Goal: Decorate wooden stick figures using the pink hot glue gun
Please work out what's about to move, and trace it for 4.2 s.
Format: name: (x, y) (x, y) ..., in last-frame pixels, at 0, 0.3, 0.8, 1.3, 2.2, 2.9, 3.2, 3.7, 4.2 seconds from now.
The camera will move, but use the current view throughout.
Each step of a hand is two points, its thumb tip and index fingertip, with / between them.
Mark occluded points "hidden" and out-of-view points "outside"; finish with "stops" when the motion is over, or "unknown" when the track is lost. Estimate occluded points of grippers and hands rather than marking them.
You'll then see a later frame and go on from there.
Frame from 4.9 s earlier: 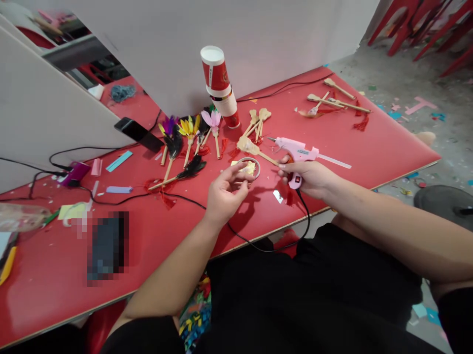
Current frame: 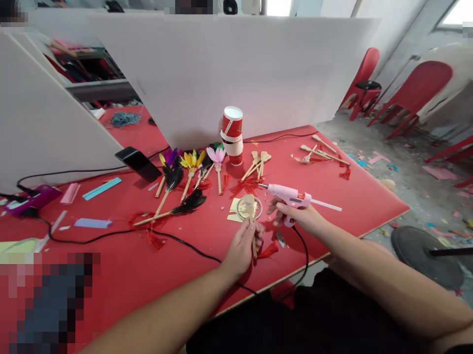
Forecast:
pink hot glue gun: (289, 196) (285, 198) (287, 203) (282, 196) (284, 197) (292, 195) (321, 204) (318, 201) (314, 204)
wooden stick figure with red tassel: (252, 224) (257, 219) (256, 216) (255, 210) (256, 214) (268, 216) (278, 218) stops
left hand: (260, 220)/(258, 233) (262, 220)/(263, 233) (261, 216)/(264, 226) (261, 214)/(260, 226) (259, 217)/(261, 230) (273, 221)/(271, 226) (285, 223)/(277, 230) stops
right hand: (276, 205)/(271, 205) (274, 207)/(272, 214) (274, 209)/(284, 224) (267, 206)/(278, 215) (270, 205)/(278, 216) (280, 207)/(287, 210) (307, 216)/(307, 215) (307, 214)/(290, 201) (301, 219)/(290, 205)

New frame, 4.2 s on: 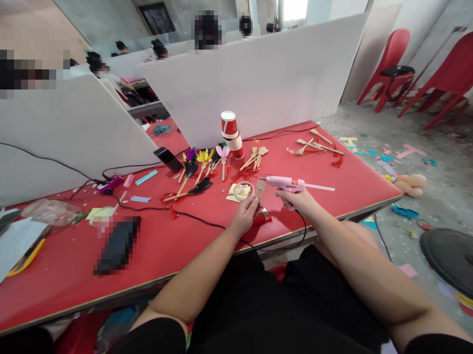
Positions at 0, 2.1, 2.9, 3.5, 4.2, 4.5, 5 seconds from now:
right hand: (273, 193)/(270, 185) (268, 196)/(269, 195) (269, 192)/(269, 190) (268, 192)/(268, 192) stops

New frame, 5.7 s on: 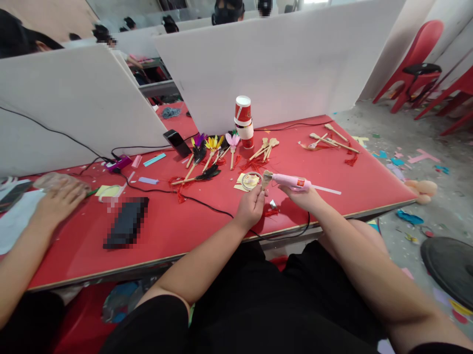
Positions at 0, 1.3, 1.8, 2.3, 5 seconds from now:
left hand: (264, 192)/(268, 196) (266, 188)/(265, 195) (262, 187)/(264, 194) (263, 185)/(267, 185) (273, 191)/(274, 189)
right hand: (277, 185)/(274, 183) (283, 187)/(277, 180) (278, 187)/(275, 182) (280, 185)/(279, 182) (281, 182)/(289, 191)

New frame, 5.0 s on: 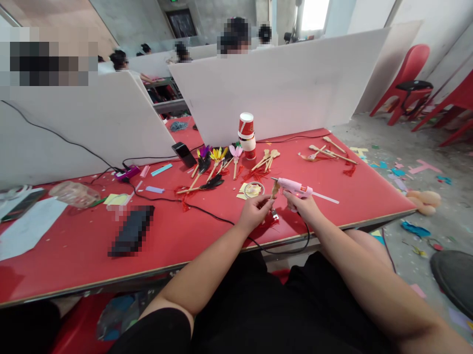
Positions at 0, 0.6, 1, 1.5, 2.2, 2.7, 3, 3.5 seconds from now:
right hand: (282, 191)/(290, 200) (279, 194)/(286, 190) (283, 193)/(289, 191) (285, 193)/(288, 195) (288, 191)/(294, 193) (281, 193)/(287, 195) stops

